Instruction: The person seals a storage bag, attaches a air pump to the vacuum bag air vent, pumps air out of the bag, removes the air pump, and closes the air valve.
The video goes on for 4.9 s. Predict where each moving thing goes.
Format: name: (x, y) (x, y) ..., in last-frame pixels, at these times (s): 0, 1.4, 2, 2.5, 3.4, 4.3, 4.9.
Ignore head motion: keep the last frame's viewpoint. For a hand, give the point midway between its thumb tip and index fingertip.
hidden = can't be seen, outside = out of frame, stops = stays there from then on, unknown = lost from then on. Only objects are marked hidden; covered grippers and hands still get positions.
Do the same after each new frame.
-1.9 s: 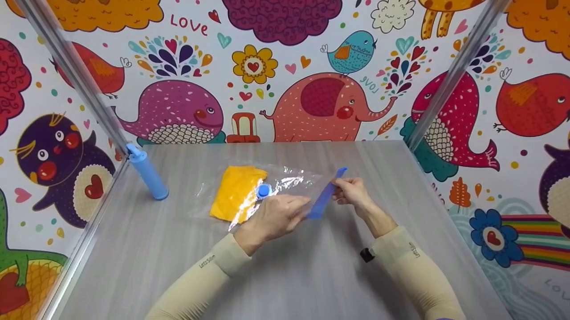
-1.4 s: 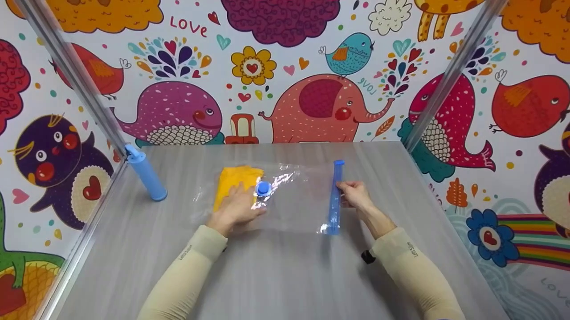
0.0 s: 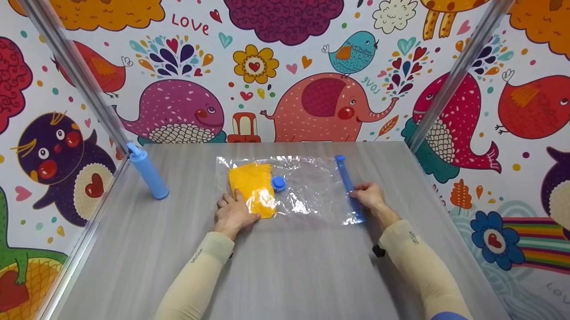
left hand: (246, 206) (272, 188) (279, 188) (276, 190) stops
right hand: (352, 197) (321, 178) (285, 187) (282, 191) stops

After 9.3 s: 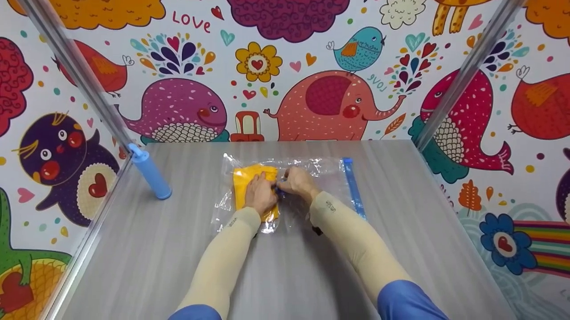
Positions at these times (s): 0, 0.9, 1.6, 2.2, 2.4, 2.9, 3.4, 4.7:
small blue valve cap: (281, 185) (281, 185) (284, 182) (304, 173) (310, 172) (331, 170) (350, 170) (383, 179)
right hand: (281, 187) (281, 194) (286, 190) (303, 182) (309, 182) (331, 177) (348, 175) (383, 185)

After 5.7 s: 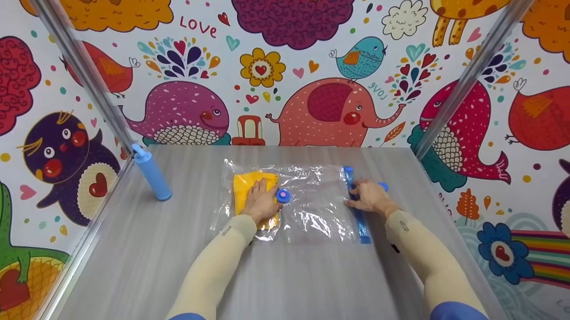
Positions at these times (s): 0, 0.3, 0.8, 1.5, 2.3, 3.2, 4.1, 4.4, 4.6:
light blue hand air pump: (152, 174) (152, 174) (152, 174) (152, 174) (152, 174) (153, 173) (160, 170) (168, 164) (176, 159)
left hand: (279, 198) (279, 200) (272, 194) (207, 189) (154, 198) (155, 179) (162, 175) (168, 169) (177, 164)
right hand: (346, 200) (346, 201) (345, 194) (331, 198) (329, 203) stops

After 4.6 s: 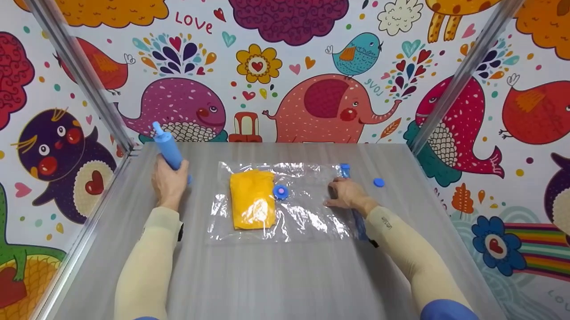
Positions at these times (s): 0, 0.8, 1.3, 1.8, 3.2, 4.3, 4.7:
light blue hand air pump: (173, 156) (210, 147) (237, 150) (263, 159) (286, 172) stops
left hand: (174, 161) (213, 150) (241, 154) (266, 165) (289, 175) (286, 181) (284, 182)
right hand: (326, 198) (325, 199) (314, 188) (297, 182) (286, 167) stops

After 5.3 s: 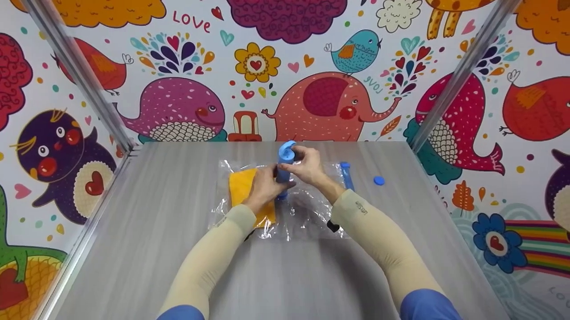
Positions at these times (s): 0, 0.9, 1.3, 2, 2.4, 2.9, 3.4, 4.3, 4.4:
left hand: (289, 178) (288, 179) (288, 180) (289, 178) (290, 179) (276, 190) (270, 201) stops

